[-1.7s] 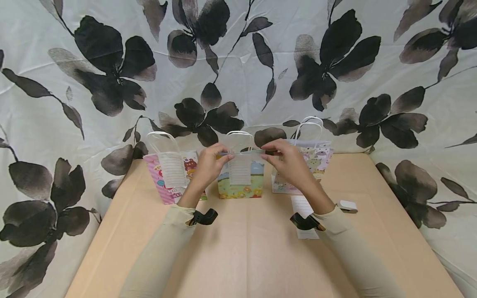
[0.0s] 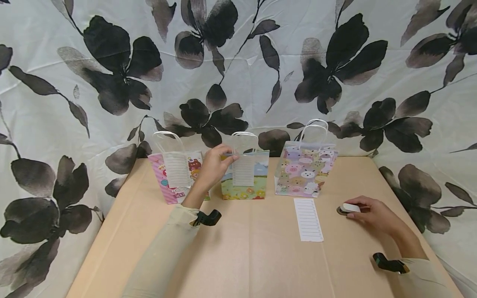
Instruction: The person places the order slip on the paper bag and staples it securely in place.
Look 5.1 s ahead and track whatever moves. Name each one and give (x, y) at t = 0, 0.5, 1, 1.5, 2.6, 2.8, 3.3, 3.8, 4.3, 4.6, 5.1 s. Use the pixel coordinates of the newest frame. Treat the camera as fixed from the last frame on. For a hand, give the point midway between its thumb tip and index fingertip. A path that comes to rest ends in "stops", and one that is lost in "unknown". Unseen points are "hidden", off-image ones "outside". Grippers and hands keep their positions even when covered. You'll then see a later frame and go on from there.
small white and black stapler: (349, 209) (345, 200) (332, 186) (318, 170) (281, 136) (271, 133) (251, 135) (244, 144) (244, 145) (245, 146) (249, 149)
right hand: (347, 211) (344, 204) (334, 187) (317, 170) (277, 132) (268, 129) (248, 129) (239, 140) (239, 140) (240, 141) (247, 139)

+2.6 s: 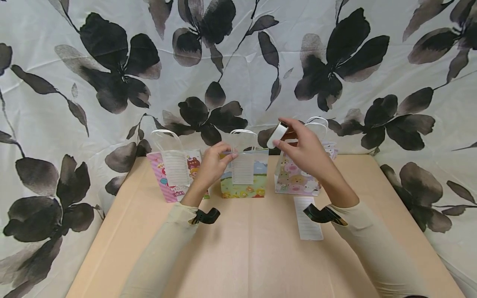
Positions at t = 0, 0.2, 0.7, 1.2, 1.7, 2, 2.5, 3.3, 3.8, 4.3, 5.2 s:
small white and black stapler: (278, 135) (268, 131) (248, 133) (241, 143) (241, 144) (242, 145) (246, 148) stops
right hand: (276, 130) (266, 127) (247, 127) (237, 138) (238, 139) (239, 139) (246, 138) (240, 153) stops

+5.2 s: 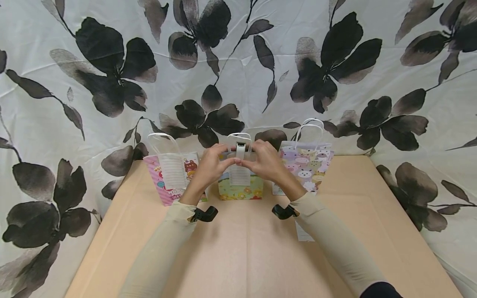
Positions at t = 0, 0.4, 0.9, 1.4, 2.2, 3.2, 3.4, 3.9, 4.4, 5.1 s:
small white and black stapler: (240, 152) (240, 150) (243, 146) (249, 136) (280, 142) (335, 192) (344, 198) (349, 209) stops
left hand: (236, 155) (236, 155) (234, 153) (231, 155) (232, 155) (223, 154) (220, 155) (237, 174) (277, 205) (297, 210)
right hand: (239, 157) (238, 157) (240, 149) (243, 135) (276, 142) (333, 195) (343, 201) (348, 212) (342, 185) (335, 151)

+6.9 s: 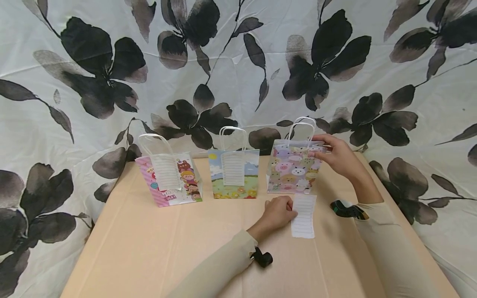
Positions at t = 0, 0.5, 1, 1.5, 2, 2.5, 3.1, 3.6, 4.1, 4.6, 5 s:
purple animal-print paper bag: (295, 166) (296, 167) (299, 169) (299, 174) stops
white lined order slip: (303, 216) (294, 178) (297, 174) stops
left hand: (294, 213) (287, 177) (290, 170) (286, 162) (293, 156) stops
right hand: (311, 146) (311, 148) (306, 155) (307, 157) (308, 159) (309, 160) (309, 159) (309, 159) (313, 159) (330, 176) (341, 199)

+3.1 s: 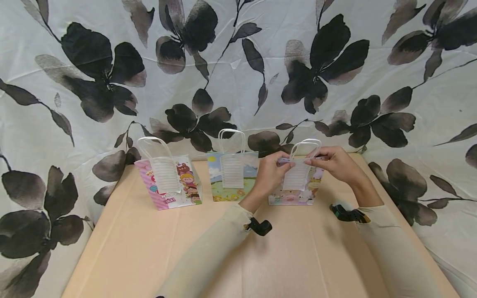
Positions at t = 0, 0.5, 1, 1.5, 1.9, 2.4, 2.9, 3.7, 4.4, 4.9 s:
small white and black stapler: hidden (340, 207) (340, 207) (340, 207) (340, 207) (340, 207) (338, 200) (340, 160) (325, 137) (304, 152)
right hand: (308, 163) (308, 162) (312, 162) (329, 179) (340, 202) (341, 209) (339, 203) (340, 159) (328, 133) (309, 141)

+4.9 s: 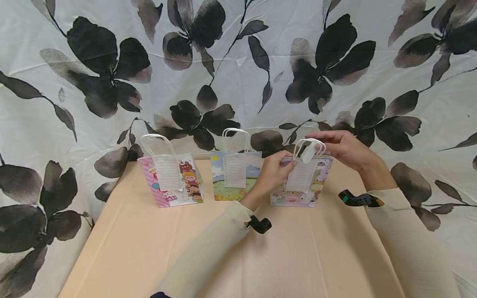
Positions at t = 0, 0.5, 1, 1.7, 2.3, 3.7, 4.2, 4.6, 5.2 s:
small white and black stapler: (309, 151) (307, 153) (307, 158) (307, 159) (307, 159) (307, 158) (307, 157) (311, 151) (322, 142)
right hand: (313, 141) (311, 143) (311, 149) (302, 164) (304, 164) (305, 165) (305, 164) (308, 154) (319, 141)

